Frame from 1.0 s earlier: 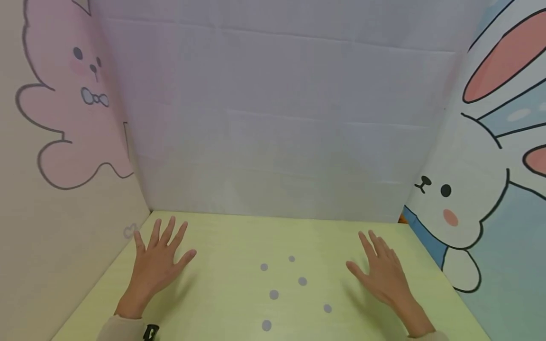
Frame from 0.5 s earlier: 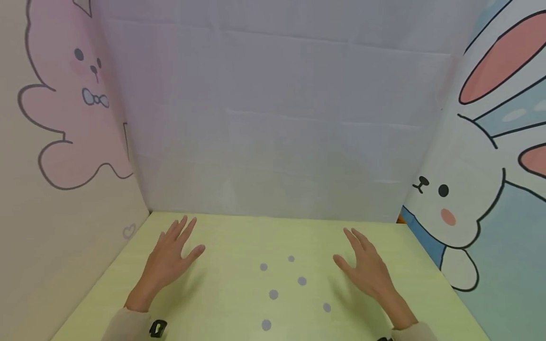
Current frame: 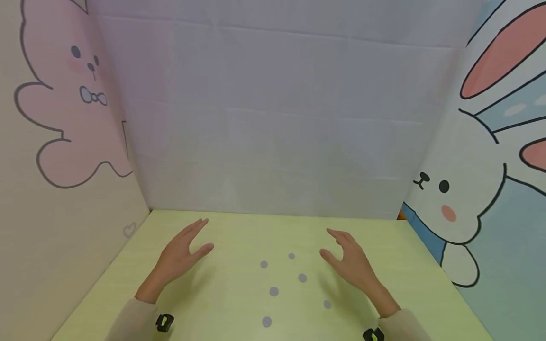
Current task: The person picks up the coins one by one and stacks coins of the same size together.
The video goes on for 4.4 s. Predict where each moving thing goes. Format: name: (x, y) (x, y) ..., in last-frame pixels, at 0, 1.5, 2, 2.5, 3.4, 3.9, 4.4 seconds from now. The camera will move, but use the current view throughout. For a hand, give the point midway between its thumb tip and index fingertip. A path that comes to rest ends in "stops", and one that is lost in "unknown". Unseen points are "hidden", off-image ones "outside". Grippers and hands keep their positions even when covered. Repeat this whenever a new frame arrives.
medium silver coin: (264, 264) (264, 264) (264, 264) (264, 264) (260, 268) (256, 270) (249, 274)
left hand: (208, 233) (239, 251) (245, 258) (251, 261) (256, 268) (254, 269) (247, 273)
right hand: (322, 240) (272, 258) (269, 262) (266, 266) (262, 269) (258, 271) (251, 274)

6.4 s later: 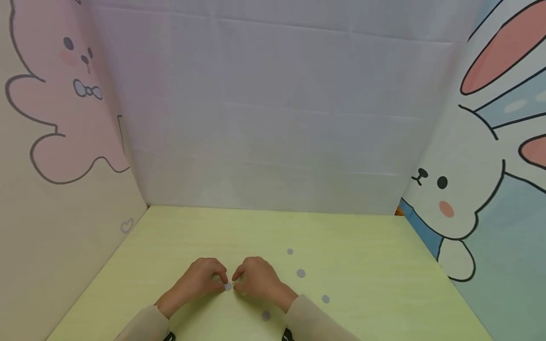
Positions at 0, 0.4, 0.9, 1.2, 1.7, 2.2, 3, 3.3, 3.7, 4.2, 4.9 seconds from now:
medium silver coin: (266, 315) (266, 315) (266, 315) (266, 315) (266, 315) (266, 315) (265, 315) (264, 315) (262, 310) (250, 292) (234, 285)
right hand: (233, 285) (245, 280) (259, 288) (261, 301) (264, 316) (263, 317) (263, 317) (262, 317) (260, 310) (247, 291) (236, 286)

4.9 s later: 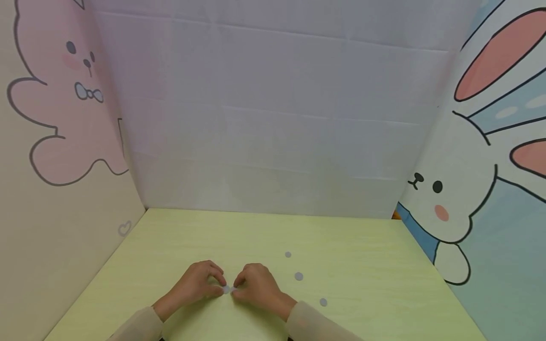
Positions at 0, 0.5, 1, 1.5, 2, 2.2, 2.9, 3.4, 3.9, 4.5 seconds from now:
right hand: (234, 289) (228, 289) (227, 288) (228, 290) (226, 290) (225, 290) (225, 290) (225, 290) (233, 288) (266, 280)

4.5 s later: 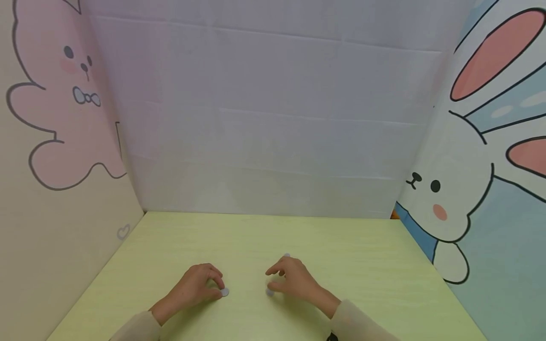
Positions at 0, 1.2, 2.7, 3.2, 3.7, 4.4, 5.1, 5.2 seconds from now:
left hand: (222, 295) (222, 294) (221, 295) (223, 294) (225, 288) (246, 290) (253, 294) (255, 295)
right hand: (265, 282) (269, 293) (262, 290) stops

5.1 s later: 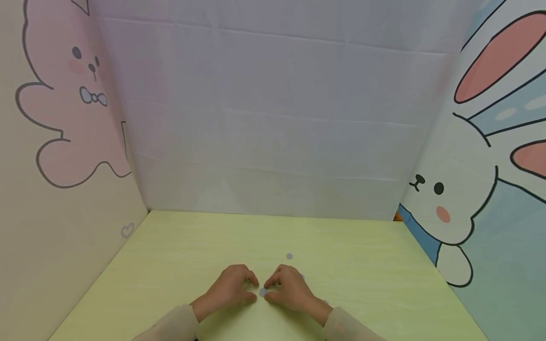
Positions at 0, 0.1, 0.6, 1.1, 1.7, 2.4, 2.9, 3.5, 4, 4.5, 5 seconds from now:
right hand: (263, 293) (263, 293) (264, 292) (263, 293) (269, 291) (297, 275) stops

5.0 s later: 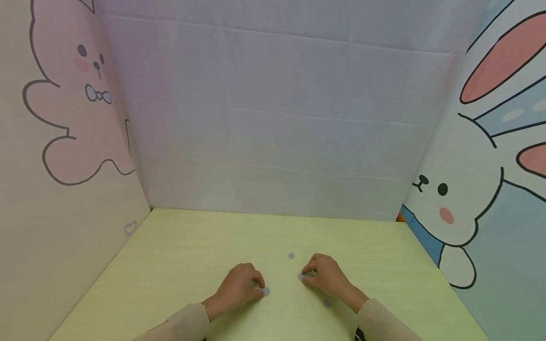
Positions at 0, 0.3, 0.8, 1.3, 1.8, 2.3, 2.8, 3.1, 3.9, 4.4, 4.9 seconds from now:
large silver coin: (301, 277) (301, 276) (301, 278) (295, 282) (286, 286) (278, 289) (271, 290) (268, 290) stops
right hand: (300, 278) (300, 277) (300, 279) (294, 283) (286, 286) (278, 290) (272, 290) stops

